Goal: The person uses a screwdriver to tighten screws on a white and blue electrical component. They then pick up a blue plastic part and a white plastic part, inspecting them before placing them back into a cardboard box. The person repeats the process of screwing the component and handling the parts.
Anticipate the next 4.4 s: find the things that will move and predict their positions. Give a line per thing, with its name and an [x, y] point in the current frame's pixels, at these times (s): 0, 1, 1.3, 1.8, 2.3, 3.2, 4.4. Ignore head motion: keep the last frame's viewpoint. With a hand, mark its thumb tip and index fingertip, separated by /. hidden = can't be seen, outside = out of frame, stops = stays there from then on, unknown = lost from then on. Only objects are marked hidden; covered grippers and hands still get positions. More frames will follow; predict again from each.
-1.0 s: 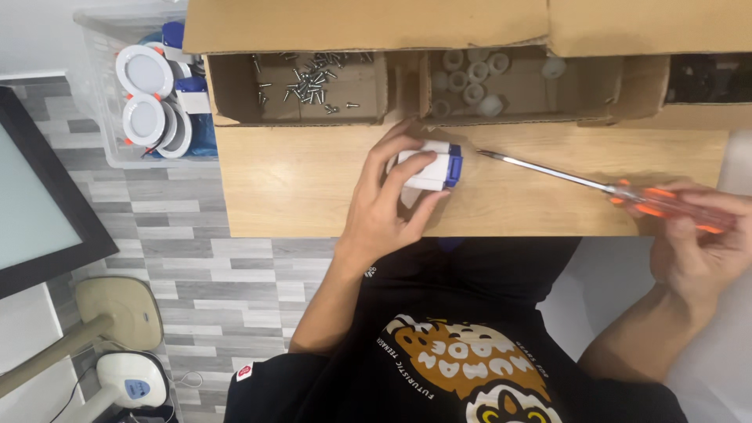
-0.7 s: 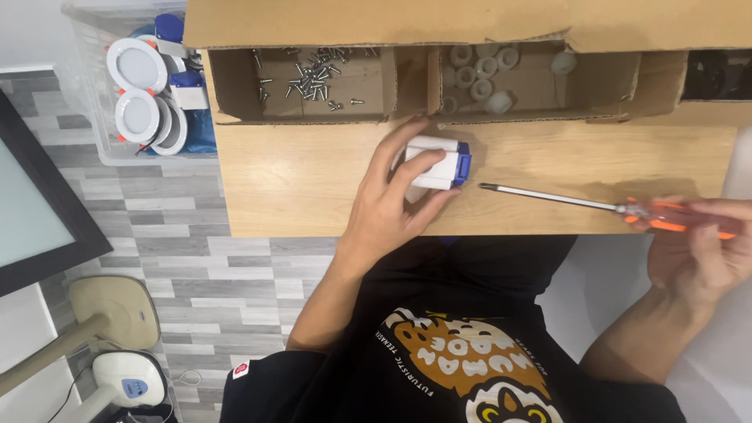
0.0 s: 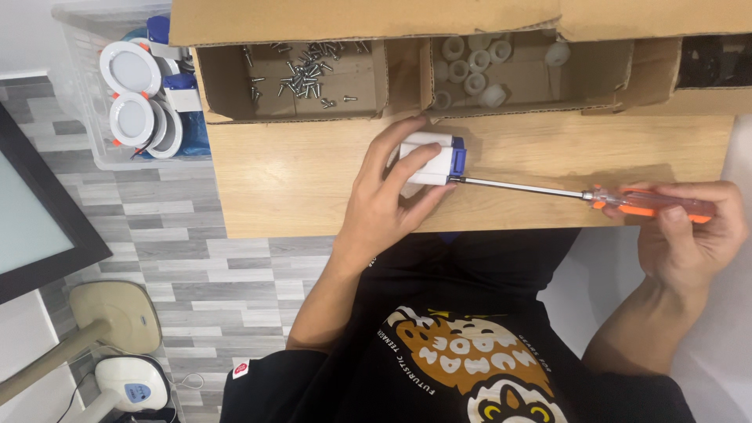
right hand: [669, 206]/[665, 194] [633, 207]/[627, 195] [625, 226]/[646, 212] [626, 214]/[636, 201] [636, 198]/[627, 192] [628, 214]/[650, 198] [633, 212]/[638, 199]

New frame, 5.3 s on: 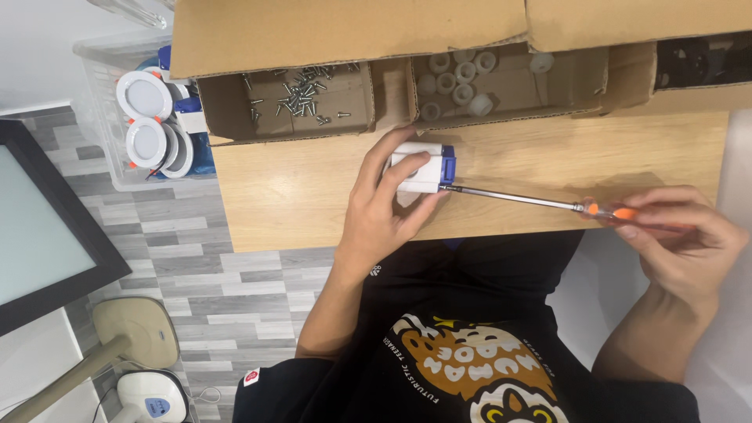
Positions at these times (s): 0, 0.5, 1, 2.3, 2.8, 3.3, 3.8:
orange-handled screwdriver: [576, 207] [572, 210] [580, 210] [609, 217] [619, 216] [596, 210] [584, 208]
white and blue electrical component: [423, 168] [423, 166] [424, 169] [429, 179] [428, 174] [431, 188] [430, 193]
left hand: [445, 188]/[425, 156] [444, 187]/[426, 156] [449, 192]/[428, 162] [383, 176]/[368, 171] [463, 198]/[437, 147] [460, 207]/[447, 185] [454, 208]/[445, 189]
right hand: [618, 227]/[642, 213] [620, 221]/[628, 208] [614, 239]/[639, 244] [666, 243]/[695, 224] [730, 233]/[714, 207] [679, 228]/[692, 206] [664, 218]/[673, 201]

